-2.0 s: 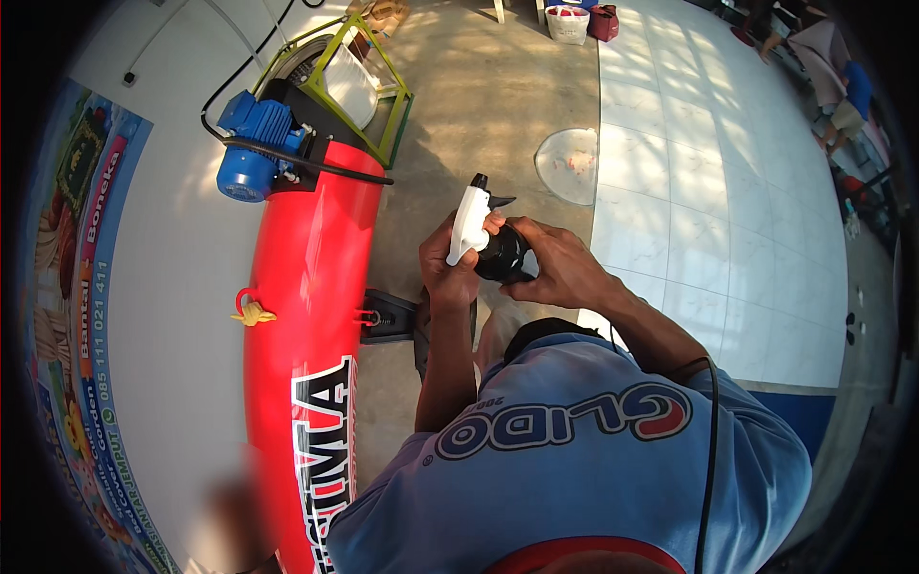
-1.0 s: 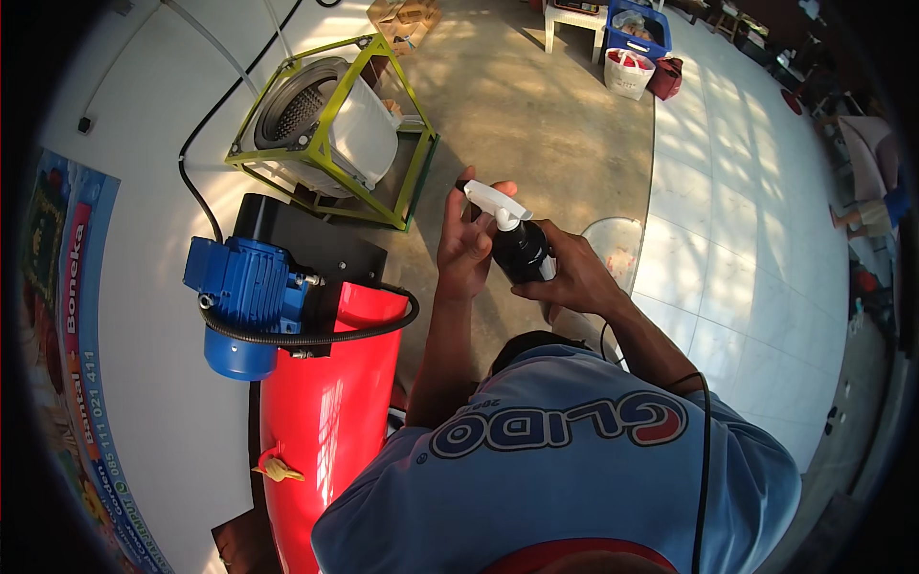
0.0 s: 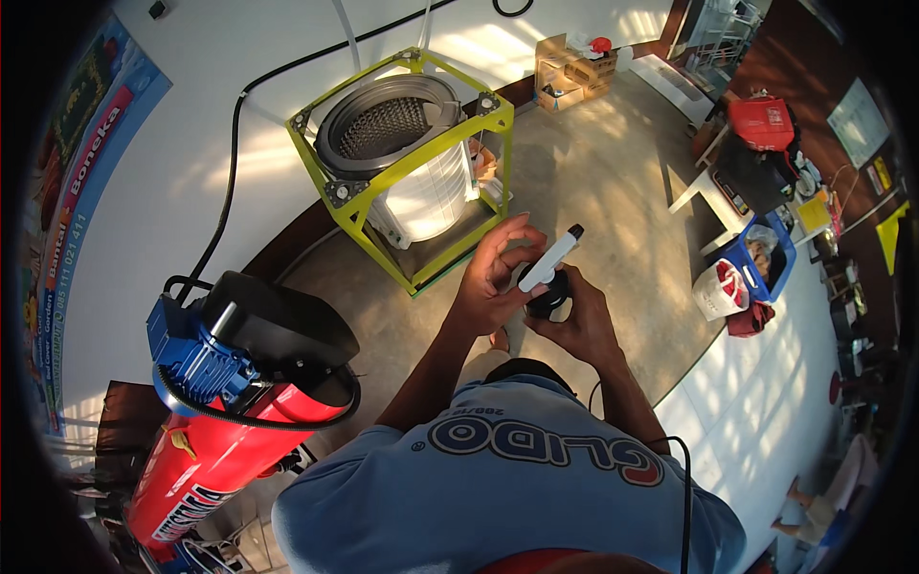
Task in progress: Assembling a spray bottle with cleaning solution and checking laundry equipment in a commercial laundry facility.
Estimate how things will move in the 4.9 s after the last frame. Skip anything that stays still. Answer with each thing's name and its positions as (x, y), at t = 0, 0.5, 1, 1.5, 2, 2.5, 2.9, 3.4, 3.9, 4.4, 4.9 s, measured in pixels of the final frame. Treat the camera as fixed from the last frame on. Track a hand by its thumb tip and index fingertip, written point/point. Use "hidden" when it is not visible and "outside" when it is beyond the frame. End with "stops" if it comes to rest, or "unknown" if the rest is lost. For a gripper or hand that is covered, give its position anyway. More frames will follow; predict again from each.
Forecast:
black spray bottle with white trigger head: (546, 284) (519, 157) (497, 111) (496, 103) (501, 97) (508, 99) (508, 92) (497, 62) (504, 63) (566, 54) (601, 37)
left hand: (541, 292)/(521, 215) (520, 156)/(493, 114) (511, 105)/(478, 86) (502, 92)/(473, 85) (507, 99)/(483, 89) (521, 103)/(483, 89) (522, 101)/(481, 81) (515, 72)/(468, 56) (520, 71)/(478, 49) (575, 65)/(553, 34) (614, 50)/(592, 25)
right hand: (530, 321)/(550, 268) (514, 193)/(517, 158) (502, 133)/(491, 108) (500, 124)/(487, 107) (510, 97)/(494, 88) (513, 99)/(502, 94) (512, 95)/(500, 82) (497, 60)/(495, 54) (503, 64)/(507, 57) (568, 52)/(572, 48) (605, 38)/(609, 43)

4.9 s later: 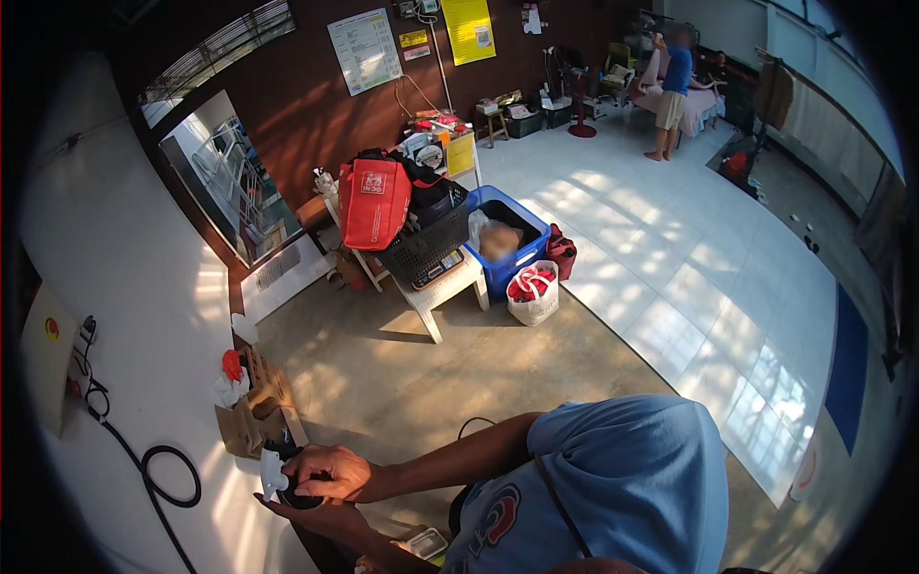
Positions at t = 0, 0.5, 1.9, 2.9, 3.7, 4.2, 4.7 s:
black spray bottle with white trigger head: (293, 486) (305, 404) (236, 402) (241, 450) outside outside outside
left hand: (310, 465)/(263, 481) (314, 396)/(269, 406) (246, 400)/(207, 401) (264, 441)/(223, 479) outside outside outside
right hand: (306, 494)/(307, 483) (305, 413)/(289, 390) (227, 415)/(227, 399) (234, 458)/(221, 463) (222, 558)/(218, 563) unknown

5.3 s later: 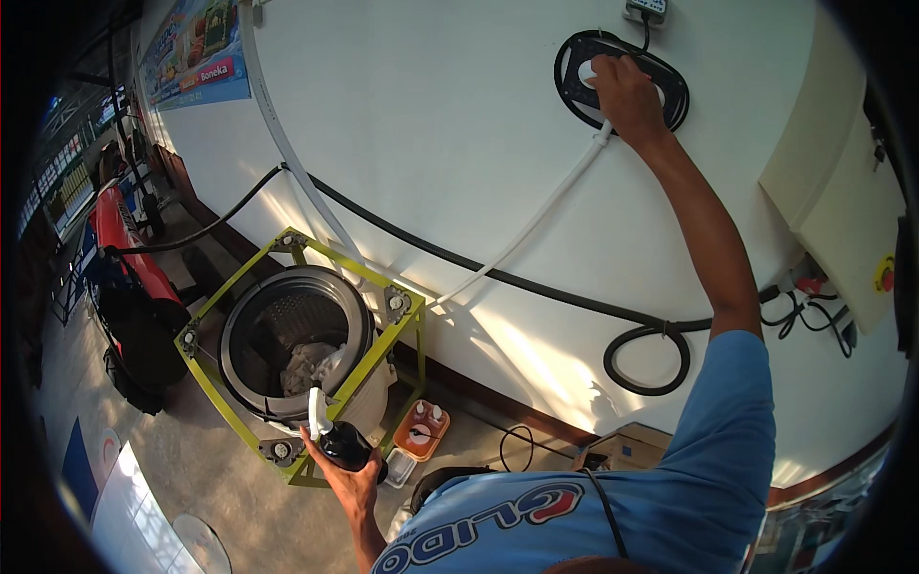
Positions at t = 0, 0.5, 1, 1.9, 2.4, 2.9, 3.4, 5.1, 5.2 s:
black spray bottle with white trigger head: (339, 441) (330, 457) (332, 465) (305, 500) (229, 553) (194, 486) (120, 439) (60, 296) (60, 289)
left hand: (378, 455)/(301, 426) (370, 469)/(291, 443) (371, 476)/(292, 452) (343, 499)/(262, 509) (262, 568)/(199, 564) outside outside (101, 469)/(108, 474) (102, 462)/(107, 465)
right hand: (592, 81)/(597, 75) (584, 79)/(604, 77) (614, 99)/(633, 90) (308, 521)/(281, 454) (210, 546)/(198, 517) (172, 472)/(173, 453) (108, 433)/(112, 418) (59, 283)/(60, 282) (57, 287)/(59, 286)

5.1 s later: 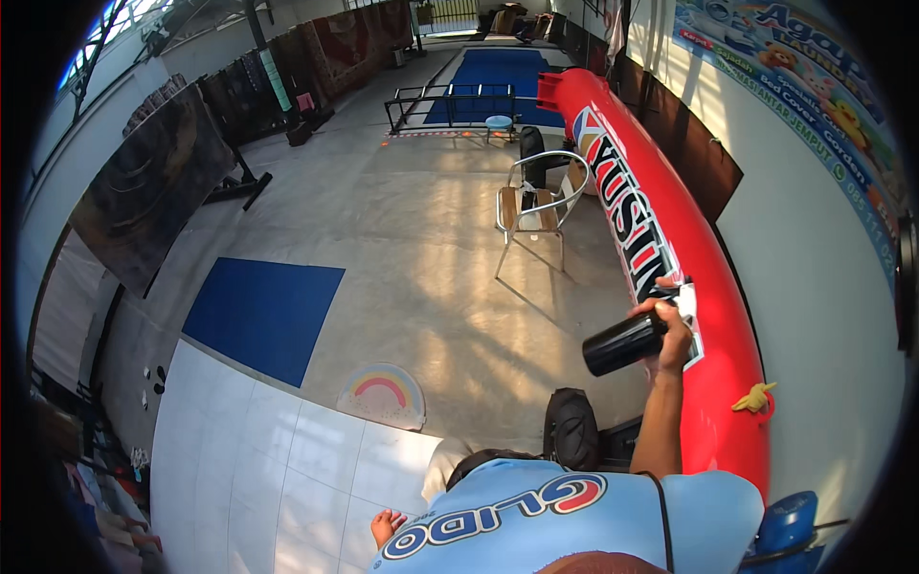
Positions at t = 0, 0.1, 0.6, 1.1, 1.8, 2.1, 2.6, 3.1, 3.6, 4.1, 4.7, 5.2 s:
black spray bottle with white trigger head: (636, 339) (635, 307) (598, 184) (563, 156) (560, 189) (536, 188) (509, 160) (456, 129) (408, 99) (394, 98) (365, 85) (343, 85)
left hand: (387, 506)/(390, 506) (395, 493)/(398, 494) (374, 395)/(373, 395) (348, 301)/(348, 309) (378, 245)/(375, 256) (385, 221)/(381, 232) (380, 242)/(380, 248) (367, 196)/(370, 203) (405, 104)/(416, 110) (400, 102)/(399, 107) (368, 90)/(369, 91) (344, 89)/(347, 88)
right hand: (659, 307)/(649, 293) (628, 289)/(620, 275) (602, 165)/(605, 151) (577, 141)/(575, 136) (572, 178)/(573, 180) (553, 168)/(551, 170) (511, 143)/(506, 146) (457, 112)/(453, 112) (406, 84)/(400, 88) (389, 87)/(386, 90) (361, 77)/(359, 78) (340, 79)/(334, 78)

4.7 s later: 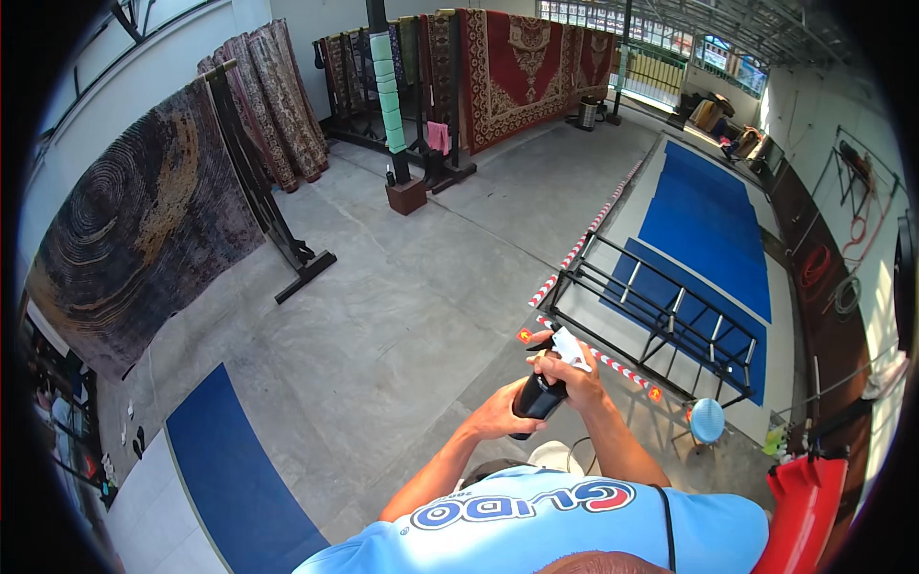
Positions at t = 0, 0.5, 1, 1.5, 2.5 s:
black spray bottle with white trigger head: (543, 392) (483, 273) (443, 206) (402, 161) (345, 128)
left hand: (542, 422)/(543, 390) (479, 301)/(492, 265) (449, 229)/(447, 219) (403, 179)/(404, 171) (334, 120)/(336, 119)
right hand: (544, 361)/(535, 338) (479, 258)/(465, 219) (435, 188)/(429, 187) (395, 146)/(393, 143) (341, 128)/(338, 127)

